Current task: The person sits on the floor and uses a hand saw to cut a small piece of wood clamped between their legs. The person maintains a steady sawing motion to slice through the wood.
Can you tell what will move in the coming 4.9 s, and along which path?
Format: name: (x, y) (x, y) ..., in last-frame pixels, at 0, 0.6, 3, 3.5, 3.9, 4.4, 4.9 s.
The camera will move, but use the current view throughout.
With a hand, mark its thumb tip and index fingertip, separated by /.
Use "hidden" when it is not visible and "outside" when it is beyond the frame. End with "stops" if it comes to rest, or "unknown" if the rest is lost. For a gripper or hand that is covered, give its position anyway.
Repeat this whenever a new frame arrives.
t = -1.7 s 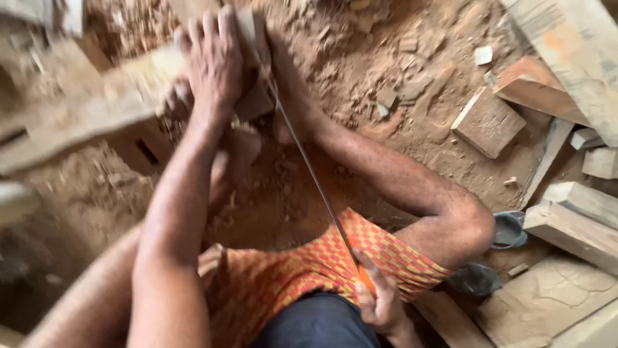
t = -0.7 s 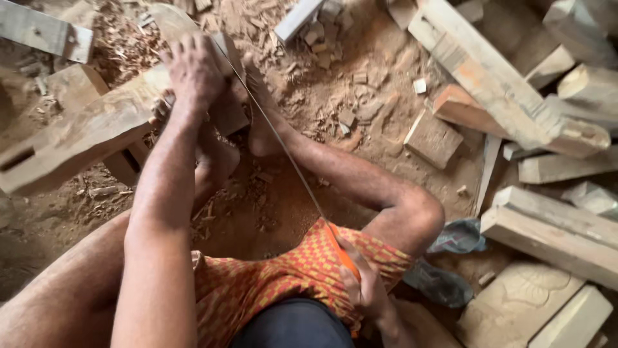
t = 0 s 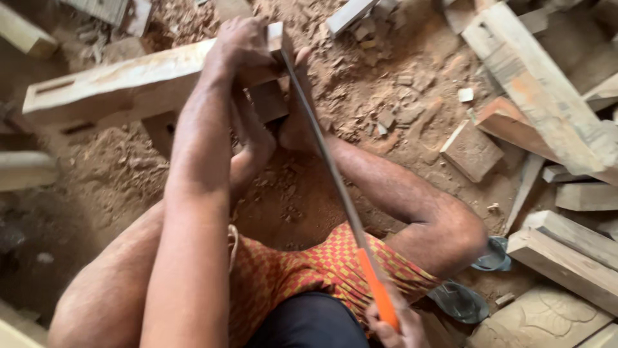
hand saw with orange handle: (338, 184) (342, 170) (321, 131) (331, 166) (279, 35) (270, 15) (303, 76)
left hand: (279, 62)/(262, 41) (269, 49)/(270, 23) unknown
right hand: (380, 322)/(385, 276) (381, 278)/(385, 247) (346, 211)/(344, 184) (280, 91)/(276, 64) (303, 110)/(302, 87) (297, 84)/(294, 62) (330, 155)/(333, 129)

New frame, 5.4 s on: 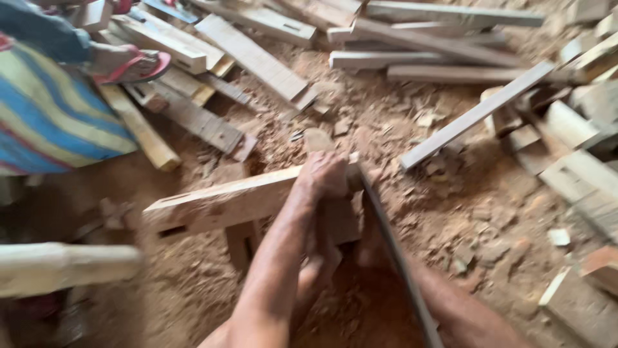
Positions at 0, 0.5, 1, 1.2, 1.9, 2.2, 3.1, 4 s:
hand saw with orange handle: (396, 256) (410, 288) (383, 216) (412, 298) (405, 279) (387, 216) hidden (375, 188)
thick wooden beam with mortise slots: (251, 198) (245, 192) (245, 201) (244, 198) (247, 202) (244, 204) (249, 171) (239, 191)
left hand: (345, 187)/(338, 168) (345, 175)/(337, 158) (347, 179)/(342, 161) (344, 171)/(344, 148) (341, 165)/(343, 148) (340, 171)/(343, 157) (333, 155)/(338, 138) (337, 169)/(341, 149)
right hand: (371, 242)/(370, 219) (382, 264)/(381, 244) (409, 310)/(405, 284) outside outside (415, 298)/(414, 266) unknown

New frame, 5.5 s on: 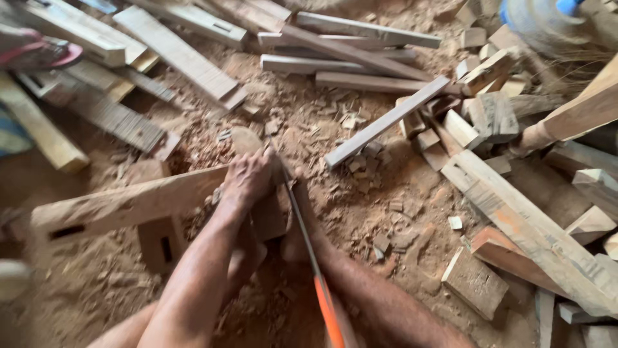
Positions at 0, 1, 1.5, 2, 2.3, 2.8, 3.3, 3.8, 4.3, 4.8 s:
hand saw with orange handle: (309, 249) (293, 185) (300, 212) (326, 277) (278, 153) (294, 197) (313, 267) (308, 250) (284, 178) (486, 306)
left hand: (264, 173)/(267, 153) (265, 170)/(270, 157) (262, 174)/(271, 156) (263, 175)/(270, 154) (268, 177)/(270, 155) (267, 170)/(271, 153) (259, 173)/(263, 155) (259, 169)/(262, 156) (261, 178)/(263, 154) (270, 186)/(266, 139)
right hand: (291, 215)/(286, 181) (315, 251)/(317, 227) (333, 307)/(333, 276) (352, 341)/(351, 312) (301, 219)/(300, 199) (318, 267)/(316, 241) (286, 211)/(280, 187) (295, 222)/(292, 187) (303, 244)/(303, 217) (344, 221)/(323, 195)

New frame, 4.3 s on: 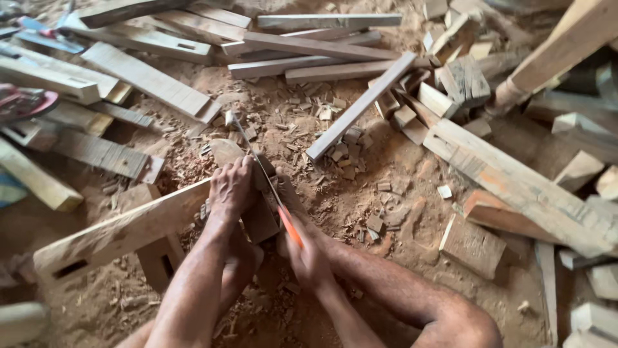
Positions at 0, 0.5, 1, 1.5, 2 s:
hand saw with orange handle: (267, 179) (471, 265) (580, 226) (374, 229) (371, 230)
thick wooden beam with mortise slots: (145, 224) (151, 222) (157, 239) stops
left hand: (249, 182)/(247, 160) (258, 189)/(245, 145) (134, 208)/(151, 192) (218, 281)/(229, 251) (217, 295)/(232, 274)
right hand: (294, 237)/(293, 212) (324, 209)/(303, 188) (243, 202)/(221, 202) (275, 184)/(257, 187) (281, 194)/(264, 198)

